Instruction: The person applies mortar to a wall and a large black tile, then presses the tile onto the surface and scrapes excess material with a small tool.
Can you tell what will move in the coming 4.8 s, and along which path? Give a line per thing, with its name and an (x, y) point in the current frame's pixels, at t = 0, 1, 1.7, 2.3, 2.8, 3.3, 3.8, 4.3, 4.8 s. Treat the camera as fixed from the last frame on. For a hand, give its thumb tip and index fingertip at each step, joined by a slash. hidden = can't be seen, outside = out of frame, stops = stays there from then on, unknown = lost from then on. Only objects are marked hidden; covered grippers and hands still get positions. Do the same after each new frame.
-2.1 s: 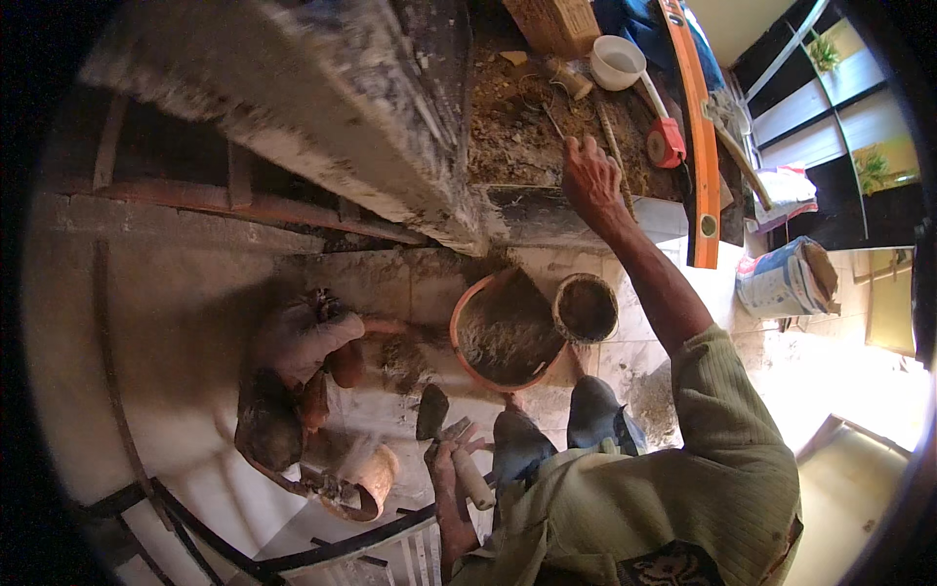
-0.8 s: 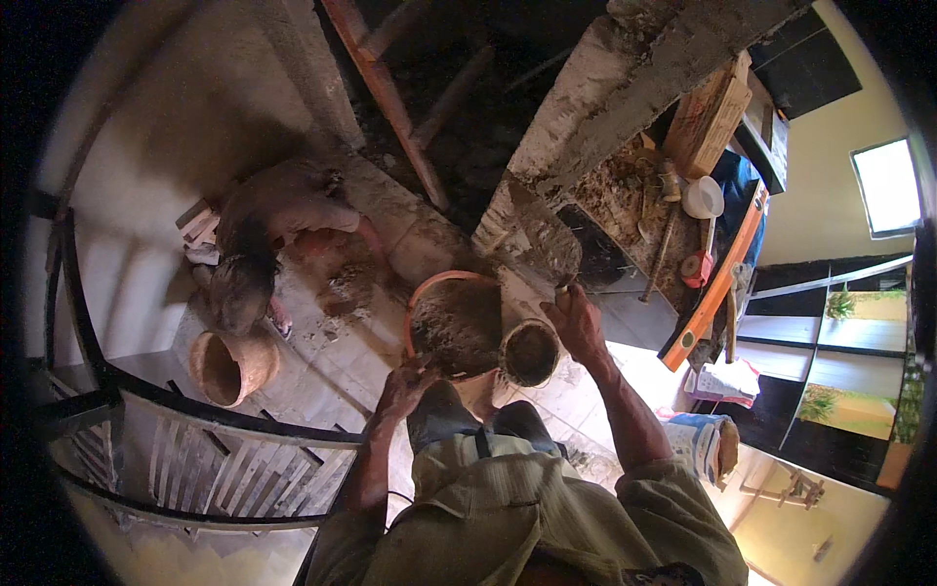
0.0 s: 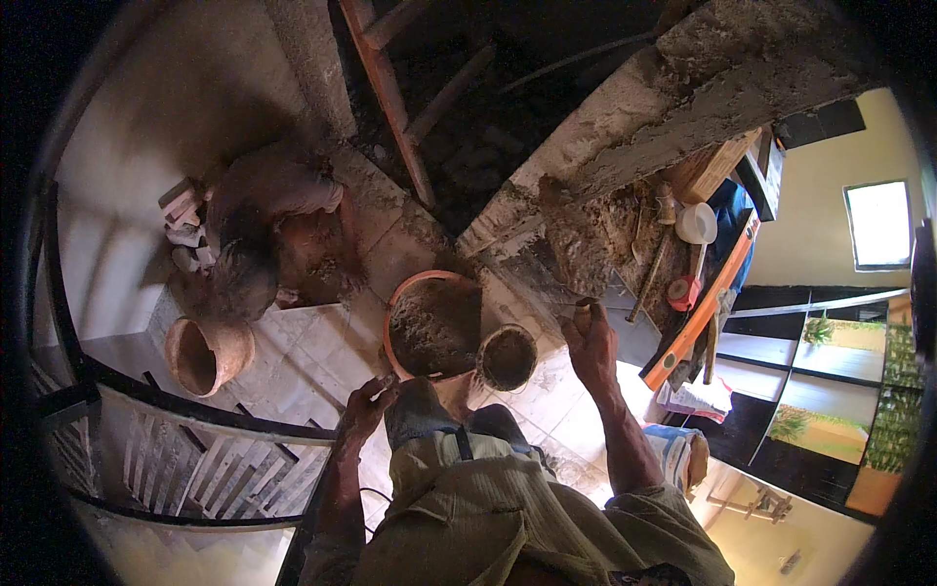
wooden-handled mortar trowel: (556, 281) (567, 289) (583, 276) (621, 295) (570, 280) (623, 280) (575, 275) (616, 286) (572, 286)
left hand: (396, 391)/(394, 380) (393, 401)/(389, 392) (398, 415)/(389, 406) (412, 419)/(402, 406) (388, 410)/(383, 399) (398, 416)/(385, 406) (396, 409)/(387, 396) (400, 412)/(391, 399) (391, 420)/(384, 406)
right hand: (565, 321)/(580, 309) (581, 322)/(594, 307) (590, 314)/(594, 313) (610, 330)/(614, 336) (569, 321)/(573, 322) (614, 327)/(616, 333) (590, 323)/(598, 328) (605, 328)/(612, 336) (588, 319)/(585, 330)

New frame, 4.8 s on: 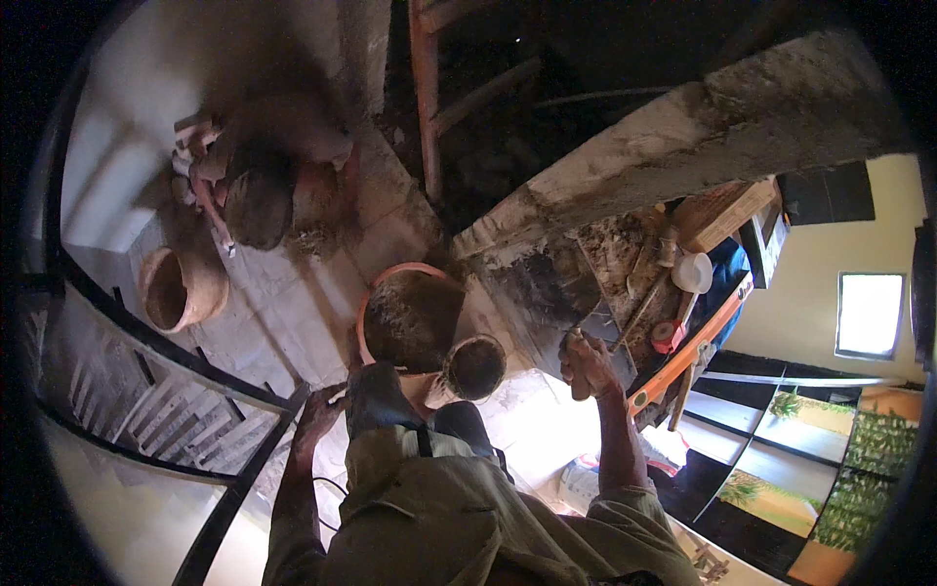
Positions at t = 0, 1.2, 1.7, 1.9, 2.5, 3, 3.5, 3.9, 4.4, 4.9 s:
wooden-handled mortar trowel: (564, 302) (787, 255) (708, 285) (622, 278) (681, 224) (689, 252) (565, 229) (590, 194) (634, 180) (805, 144)
left hand: (352, 399)/(348, 383) (311, 342)/(309, 322) (332, 321)/(332, 302) (344, 325)/(341, 311) (332, 371)/(326, 348) (310, 368)/(314, 353) (299, 340)/(303, 325) (274, 314)/(278, 298) (268, 294)/(273, 278) (280, 286)/(282, 270)
right hand: (573, 337)/(568, 348) (749, 357)/(733, 344) (663, 372)/(680, 362) (608, 352)/(633, 342) (680, 286)/(704, 278) (657, 310)/(677, 305) (523, 276)/(537, 281) (530, 229)/(541, 245) (559, 200)/(566, 217) (728, 142)/(727, 168)

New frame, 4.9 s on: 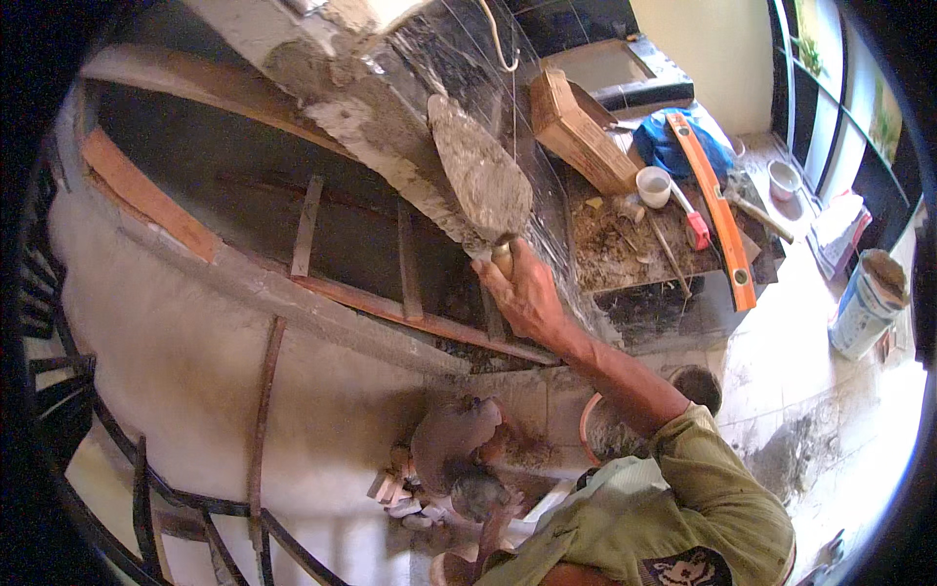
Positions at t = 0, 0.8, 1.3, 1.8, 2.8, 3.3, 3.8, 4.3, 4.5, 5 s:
wooden-handled mortar trowel: (489, 188) (630, 218) (627, 336) (644, 394) (686, 401) (681, 400) (664, 412) (661, 417) (656, 427) (636, 433)
left hand: (513, 497)/(509, 490) (522, 496)/(516, 489) (517, 492)/(510, 484) (515, 493)/(506, 485) (512, 238)/(430, 245) (494, 243)/(425, 242) (504, 250)/(432, 253) (511, 245)/(434, 246) (508, 241)/(432, 252) (503, 218)/(427, 250)
right hand: (483, 267)/(504, 257) (601, 299)/(619, 289) (624, 387)/(638, 380) (656, 434)/(663, 431) (709, 426)/(710, 425) (699, 424)/(698, 425) (682, 440)/(683, 433) (676, 435)/(675, 431) (671, 444)/(669, 438) (655, 451)/(656, 448)

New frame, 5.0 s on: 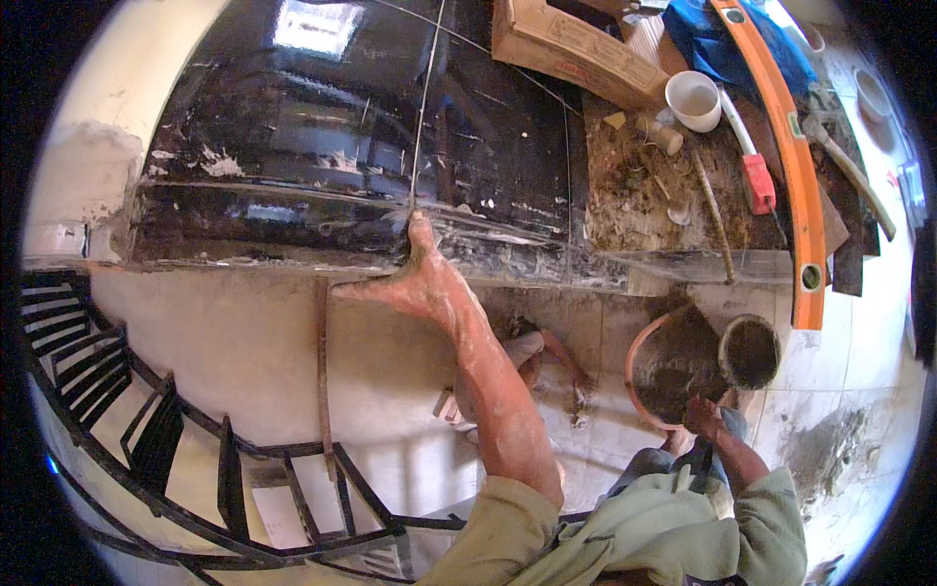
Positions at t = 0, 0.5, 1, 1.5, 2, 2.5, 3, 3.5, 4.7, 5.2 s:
wooden-handled mortar trowel: (675, 390) (693, 378) (694, 389) (685, 400) (686, 390) (686, 390) (686, 390) (686, 390) hidden hidden
small thin metal scraping tool: (657, 182) (657, 182) (657, 182) (657, 182) (657, 182) (657, 182) (683, 168) (647, 264) (496, 356) (509, 393)
left hand: (421, 220)/(341, 284) (393, 244)/(355, 293) (549, 430)/(520, 418) (564, 480)/(544, 471) (575, 472)/(563, 463) (576, 471)/(556, 460) (542, 432)/(530, 418) (500, 382)/(478, 361) (438, 334)/(406, 286) (521, 379)/(532, 364)
right hand: (691, 415)/(693, 411) (703, 411)/(704, 401) (707, 416)/(709, 413) (693, 418)/(693, 411) (677, 399)/(669, 380) (668, 208)/(665, 188) (700, 194)/(699, 182) (659, 295)/(666, 278) (506, 352)/(512, 331) (530, 403)/(527, 393)

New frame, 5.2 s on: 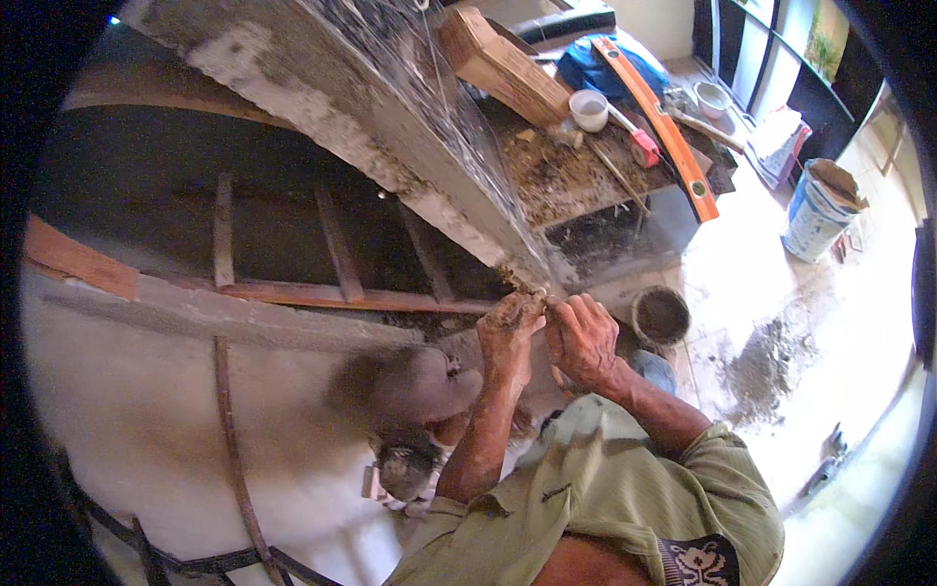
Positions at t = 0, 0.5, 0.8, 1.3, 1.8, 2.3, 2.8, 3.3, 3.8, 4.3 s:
small thin metal scraping tool: (542, 300) (588, 372) (601, 387) (517, 280) (453, 235) (443, 224) (440, 225) (437, 224) (439, 217) (436, 206)
left hand: (538, 300)/(537, 292) (577, 356)/(583, 350) (576, 380)/(586, 384) (528, 340)/(513, 336) (461, 195)/(445, 139) (442, 185)/(439, 167) (438, 187)/(439, 171) (436, 185)/(441, 167) stops
right hand: (552, 323)/(552, 302) (595, 381)/(603, 374) (615, 401)/(620, 393) (542, 302)/(537, 301) (478, 264)/(478, 261) (467, 255)/(468, 259) (464, 253)/(465, 260) (457, 253)/(457, 252) (464, 248)/(458, 236) (459, 218)/(451, 209)

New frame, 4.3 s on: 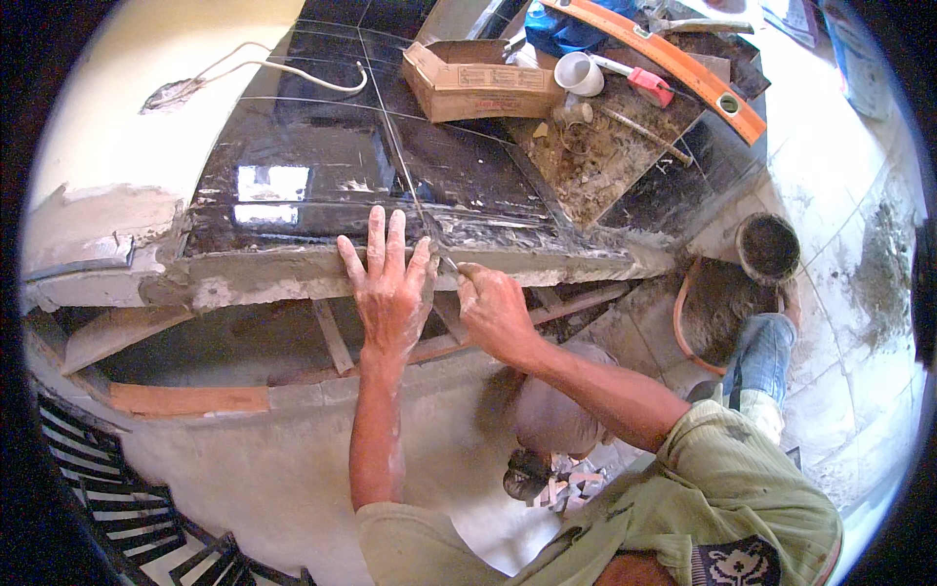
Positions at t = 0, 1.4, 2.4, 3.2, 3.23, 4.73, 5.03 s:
small thin metal scraping tool: (454, 268) (452, 271) (449, 268) (460, 255) (462, 256) (493, 256) (492, 256)
left hand: (433, 266)/(427, 244) (432, 266)/(422, 244) (432, 269)/(423, 246) (431, 264)/(423, 244) (432, 263)/(423, 245) (433, 247)/(423, 240) (437, 247)/(428, 239)
right hand: (467, 281)/(463, 270) (455, 288)/(466, 277) (453, 281)/(462, 268) (454, 274)/(468, 261) (457, 277)/(471, 264) (492, 265)/(497, 260) (493, 263)/(497, 258)

